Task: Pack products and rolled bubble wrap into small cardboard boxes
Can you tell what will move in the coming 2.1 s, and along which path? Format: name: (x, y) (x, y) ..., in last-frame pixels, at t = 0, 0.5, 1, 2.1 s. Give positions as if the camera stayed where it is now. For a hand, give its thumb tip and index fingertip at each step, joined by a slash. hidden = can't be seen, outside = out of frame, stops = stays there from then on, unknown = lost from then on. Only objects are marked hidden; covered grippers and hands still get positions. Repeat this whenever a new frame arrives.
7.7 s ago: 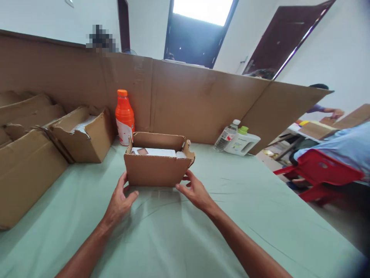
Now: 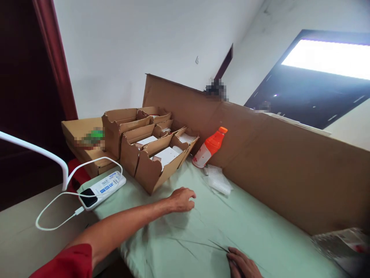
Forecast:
left hand: (195, 207)/(197, 201) (180, 185)/(180, 175) (178, 186)/(180, 178) (177, 186)/(177, 174)

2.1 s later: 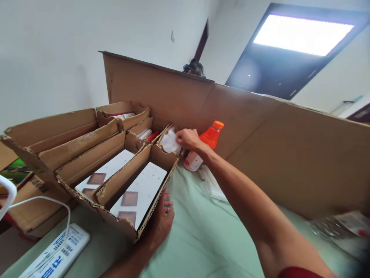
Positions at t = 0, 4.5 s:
right hand: (178, 136)/(179, 137) (188, 124)/(181, 123)

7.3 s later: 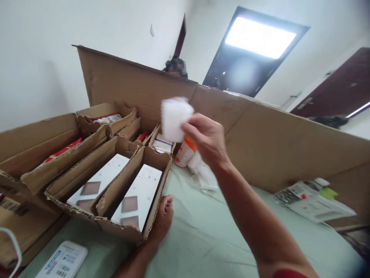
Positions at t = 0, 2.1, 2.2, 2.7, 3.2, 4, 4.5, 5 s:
open cardboard box with white product: (136, 195) (136, 195) (136, 195) (136, 195) (136, 195) (136, 195) (170, 231) (175, 238)
long bubble wrap sheet: hidden (180, 121) (215, 142) (211, 176) stops
left hand: (170, 205)/(173, 199) (173, 206)/(175, 200) (172, 207)/(175, 201) (170, 208)/(170, 202) (167, 205)/(159, 187) (173, 263)/(177, 245) outside/(106, 266) outside/(136, 241)
right hand: (181, 122)/(180, 126) (190, 127)/(188, 121) (222, 147)/(220, 141) (228, 183)/(222, 174) (209, 220)/(203, 210) (190, 202)/(185, 182) (195, 240)/(189, 243) outside

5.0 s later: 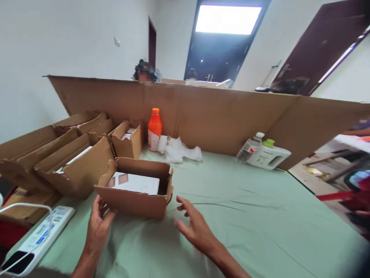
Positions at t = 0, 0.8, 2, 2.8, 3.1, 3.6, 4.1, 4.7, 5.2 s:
open cardboard box with white product: (136, 188) (172, 169) (168, 169) (170, 168) (168, 167) (174, 166) stops
long bubble wrap sheet: (176, 151) hidden (220, 173) (219, 182) (218, 186) (218, 192) (220, 214) (213, 224) (215, 229)
left hand: (116, 205)/(106, 191) (163, 185)/(152, 175) (162, 187)/(154, 178) (157, 183)/(148, 174) (156, 183)/(146, 172) (159, 202)/(151, 186) (204, 244)/(201, 211) (193, 237)/(191, 211) (198, 253)/(201, 231)
right hand: (177, 219)/(177, 199) (209, 184)/(201, 175) (220, 192)/(219, 186) (198, 194)/(196, 179) (221, 188)/(215, 182) (222, 188)/(220, 188) (240, 237)/(237, 242) (235, 255)/(230, 242) (219, 259)/(211, 252)

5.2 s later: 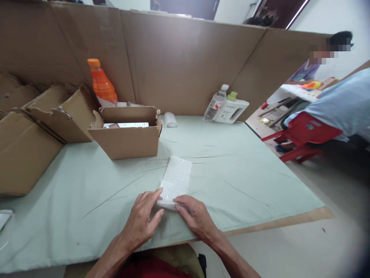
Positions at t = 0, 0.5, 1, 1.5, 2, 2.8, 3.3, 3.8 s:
long bubble wrap sheet: (175, 183) (174, 183) (172, 186) (163, 195) (169, 157) (159, 116) (151, 124) (154, 125)
left hand: (159, 206)/(163, 188) (162, 202)/(165, 188) (160, 189)/(158, 176) (160, 194)/(152, 177) (136, 166)/(136, 160) (139, 166)/(142, 160) (140, 166)/(143, 161) (104, 156)/(92, 148)
right hand: (178, 205)/(172, 201) (180, 205)/(173, 200) (180, 201)/(174, 194) (175, 201)/(180, 180) (177, 160)/(178, 155) (160, 109)/(161, 110) (155, 123)/(154, 127) (171, 135)/(168, 129)

